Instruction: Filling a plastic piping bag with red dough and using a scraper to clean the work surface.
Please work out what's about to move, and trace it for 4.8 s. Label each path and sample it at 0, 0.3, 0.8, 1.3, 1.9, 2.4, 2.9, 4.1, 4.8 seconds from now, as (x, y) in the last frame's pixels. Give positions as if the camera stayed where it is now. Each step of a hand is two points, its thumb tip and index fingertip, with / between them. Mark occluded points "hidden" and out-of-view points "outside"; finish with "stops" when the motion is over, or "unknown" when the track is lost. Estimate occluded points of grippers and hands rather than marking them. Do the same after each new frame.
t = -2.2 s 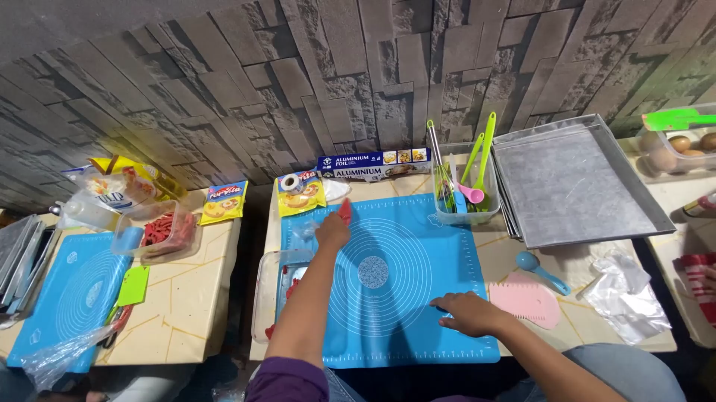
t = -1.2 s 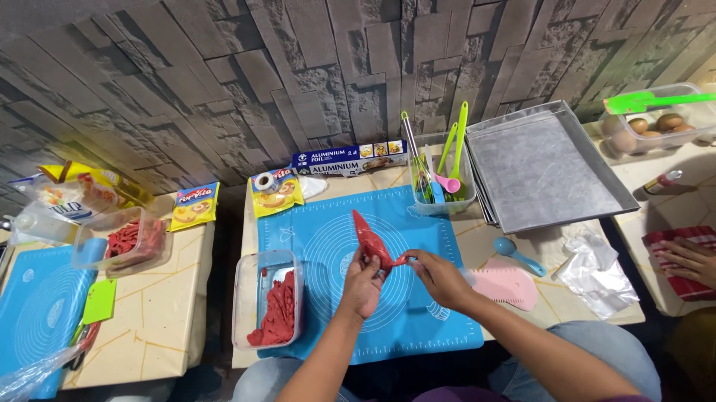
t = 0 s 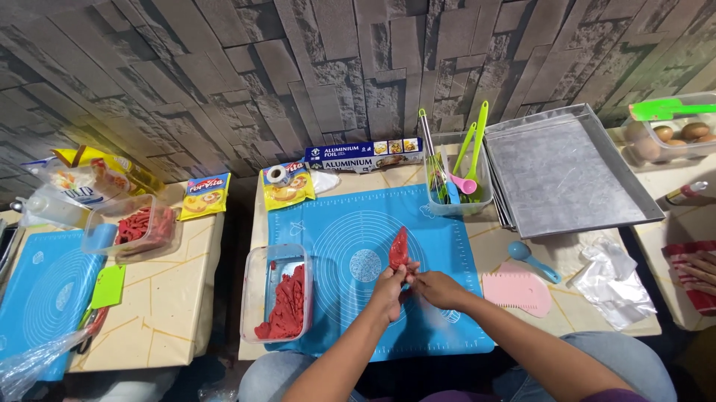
clear piping bag with red dough: (399, 255) (412, 257) (426, 246) (433, 242) (442, 241) (452, 235) (444, 228) (402, 254) (405, 255)
pink serrated scraper: (509, 290) (509, 290) (509, 290) (509, 290) (509, 290) (509, 290) (509, 290) (509, 290) (488, 267)
pink rounded scraper: (539, 298) (539, 298) (539, 298) (539, 298) (539, 298) (539, 298) (539, 298) hidden (506, 283)
left hand: (403, 264)/(410, 259) (411, 268)/(416, 267) (415, 260)/(411, 279) (421, 266)/(431, 272) (441, 286)/(442, 301) (446, 291)/(444, 305) (427, 277)/(437, 285) (405, 280)/(407, 281) (404, 262)/(383, 249)
right hand: (416, 279)/(412, 288) (412, 255)/(414, 277) (417, 262)/(401, 261) (420, 251)/(411, 255) (415, 265)/(446, 266) (421, 251)/(451, 254) (428, 252)/(422, 225) (512, 281)/(510, 258) (493, 271)/(490, 255)

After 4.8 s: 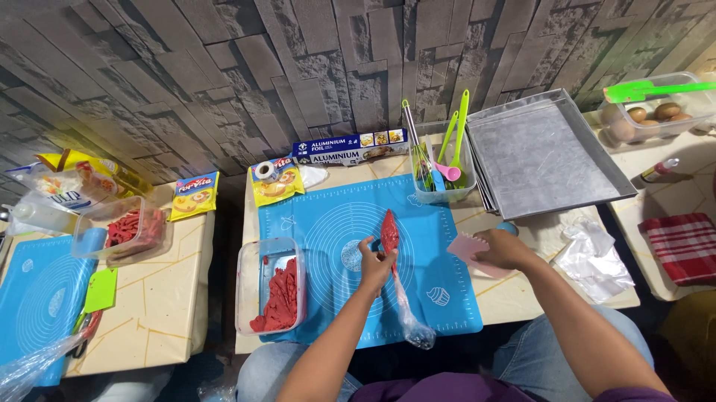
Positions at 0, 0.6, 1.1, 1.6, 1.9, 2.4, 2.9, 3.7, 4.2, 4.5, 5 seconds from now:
clear piping bag with red dough: (390, 242) (386, 237) (388, 218) (388, 218) (388, 218) (392, 232) (390, 232) (388, 231) (389, 224) (390, 232) (396, 244)
pink serrated scraper: (469, 249) (477, 225) (448, 221) (442, 166) stops
pink rounded scraper: (490, 266) (463, 254) (415, 255) (398, 234) (423, 237) (438, 218) (396, 258) (381, 268) (394, 234) (428, 244) (447, 240)
left hand: (392, 251)/(372, 240) (389, 248)/(378, 236) (408, 261)/(392, 232) (385, 243)/(380, 228) (403, 255)/(399, 239) (408, 276)/(404, 265) (401, 315)/(404, 281) (414, 334)/(408, 290) (399, 285)/(383, 272) (396, 283)/(390, 271) (413, 286)/(408, 280)
right hand: (477, 255)/(475, 240) (473, 238)/(474, 226) (445, 227)/(444, 224) (441, 184)/(443, 162) (433, 236)/(431, 233) (441, 223)/(449, 216) (414, 258)/(399, 256) (395, 273)/(393, 272) (404, 249)/(403, 239) (437, 258)/(436, 226) (403, 260)/(407, 249)

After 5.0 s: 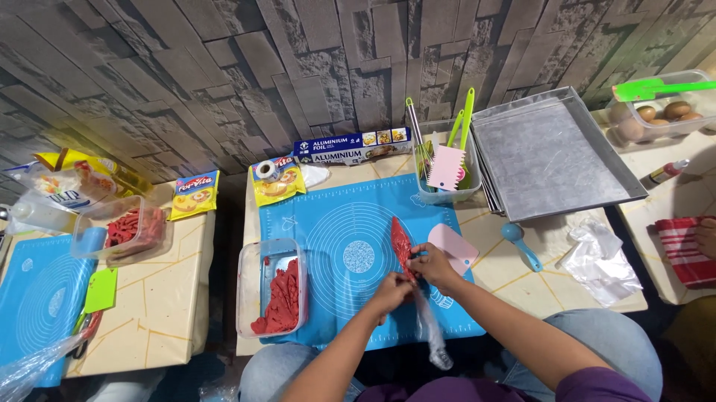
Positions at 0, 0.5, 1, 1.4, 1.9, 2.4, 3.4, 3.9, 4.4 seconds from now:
pink rounded scraper: (453, 247) (453, 247) (453, 247) (453, 247) (453, 247) (453, 247) (449, 250) (440, 251) (382, 280)
left hand: (418, 289)/(413, 282) (395, 257)/(395, 256) (415, 262)/(408, 254) (404, 254)/(405, 254) (391, 264)/(373, 236) (398, 264)/(393, 249) (425, 312)/(413, 278) (423, 325)/(415, 284) (422, 345)/(415, 296)
right hand: (408, 263)/(412, 251) (410, 269)/(410, 250) (406, 254)/(408, 239) (416, 242)/(414, 222) (414, 249)/(418, 215) (409, 254)/(411, 234) (446, 258)/(455, 226) (435, 262)/(447, 227) (395, 276)/(384, 268)

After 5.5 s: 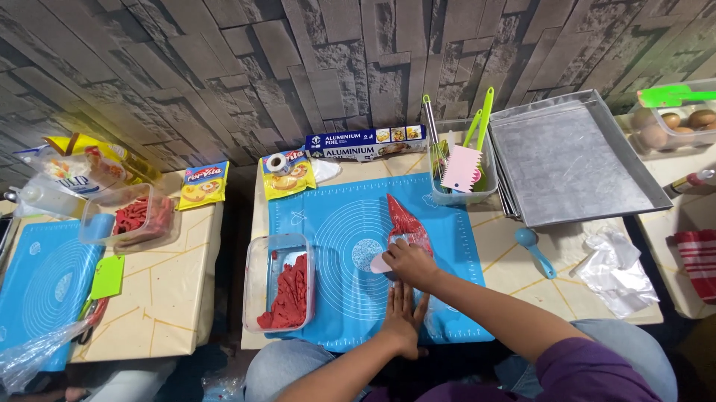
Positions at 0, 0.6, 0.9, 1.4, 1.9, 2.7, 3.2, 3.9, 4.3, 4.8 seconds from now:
clear piping bag with red dough: (409, 234) (410, 260) (407, 238) (407, 258) (410, 239) (411, 243) (412, 254) (407, 255) (403, 230) (410, 248)
pink rounded scraper: (383, 262) (384, 226) (405, 272) (398, 240) (409, 274) (427, 270) (414, 230) (393, 227) (385, 253) (420, 226)
left hand: (426, 354)/(429, 291) (431, 341)/(425, 287) (446, 333)/(436, 285) (449, 339)/(448, 287) (449, 338)/(443, 296) (449, 338)/(453, 294) (451, 337)/(459, 298) (448, 337)/(457, 299) stops
right hand: (395, 261)/(389, 255) (389, 228)/(392, 231) (421, 267)/(413, 263) (409, 243)/(402, 234) (418, 274)/(414, 271) (437, 267)/(432, 265) (424, 233)/(415, 228) (403, 235)/(395, 225) (390, 260)/(392, 250) (423, 236)/(421, 214)

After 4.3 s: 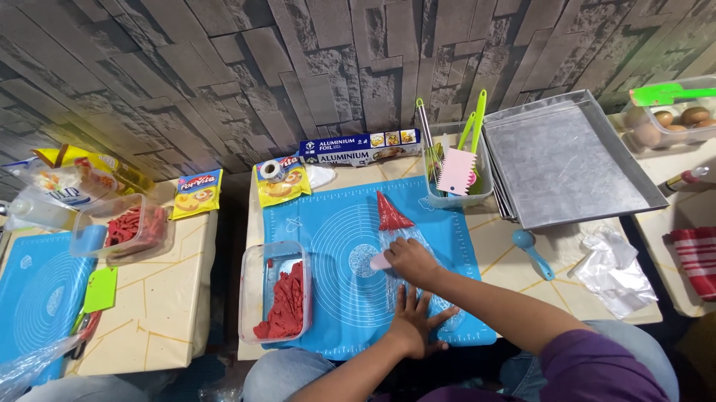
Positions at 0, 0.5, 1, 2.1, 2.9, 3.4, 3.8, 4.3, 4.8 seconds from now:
clear piping bag with red dough: (401, 234) (408, 253) (413, 258) (436, 266) (473, 273) (505, 264) (472, 269) (414, 262) (421, 265)
pink rounded scraper: (381, 261) (415, 230) (476, 261) (489, 267) stops
clear rectangular tub of red dough: (275, 291) (275, 291) (275, 291) (311, 268) (385, 245) (404, 247) stops
left hand: (449, 345)/(455, 309) (446, 347)/(457, 306) (341, 249)/(331, 231) (270, 254)/(273, 248) (350, 236)/(347, 230) (373, 250)/(363, 234) (409, 256)/(417, 241) (403, 257)/(410, 246) (383, 250)/(387, 249)
right hand: (388, 265)/(390, 255) (420, 241)/(418, 219) (472, 253)/(476, 236) (465, 252)/(470, 256) (485, 267)/(490, 267) (493, 229)/(494, 240) (450, 235)/(447, 234) (423, 265)/(421, 243) (444, 244)/(441, 244)

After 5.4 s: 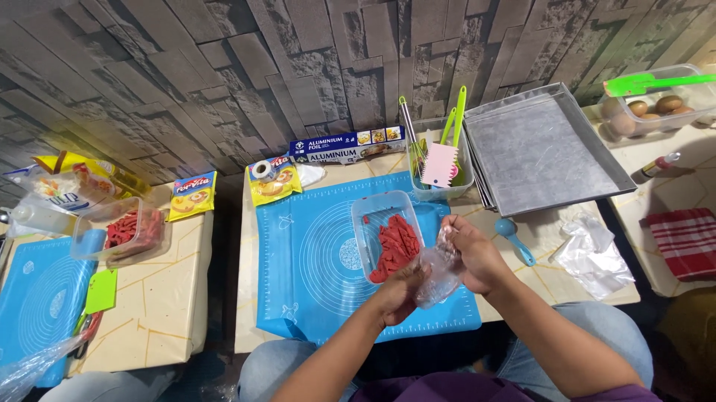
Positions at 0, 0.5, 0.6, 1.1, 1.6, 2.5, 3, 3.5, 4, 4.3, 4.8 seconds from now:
clear piping bag with red dough: (435, 275) (383, 275) (360, 269) (306, 226) (314, 232) (332, 232) (328, 231) (335, 231) (334, 233) (328, 234) (316, 229)
left hand: (433, 262)/(440, 260) (353, 247)/(366, 249) (324, 241)/(339, 243) (309, 232)/(288, 223) (294, 224)/(302, 223) (314, 218)/(314, 233) (309, 227)/(312, 231) (337, 225)/(333, 228) (323, 218)/(327, 225) (314, 221)/(323, 223) (298, 222)/(309, 220)
right hand: (444, 225)/(442, 228) (399, 303)/(402, 276) (384, 289)/(393, 276) (319, 213)/(314, 223) (325, 221)/(328, 229) (338, 210)/(344, 223) (332, 220)/(336, 227) (345, 211)/(349, 217) (335, 215)/(348, 224) (337, 214)/(342, 223) (427, 148)/(421, 144)

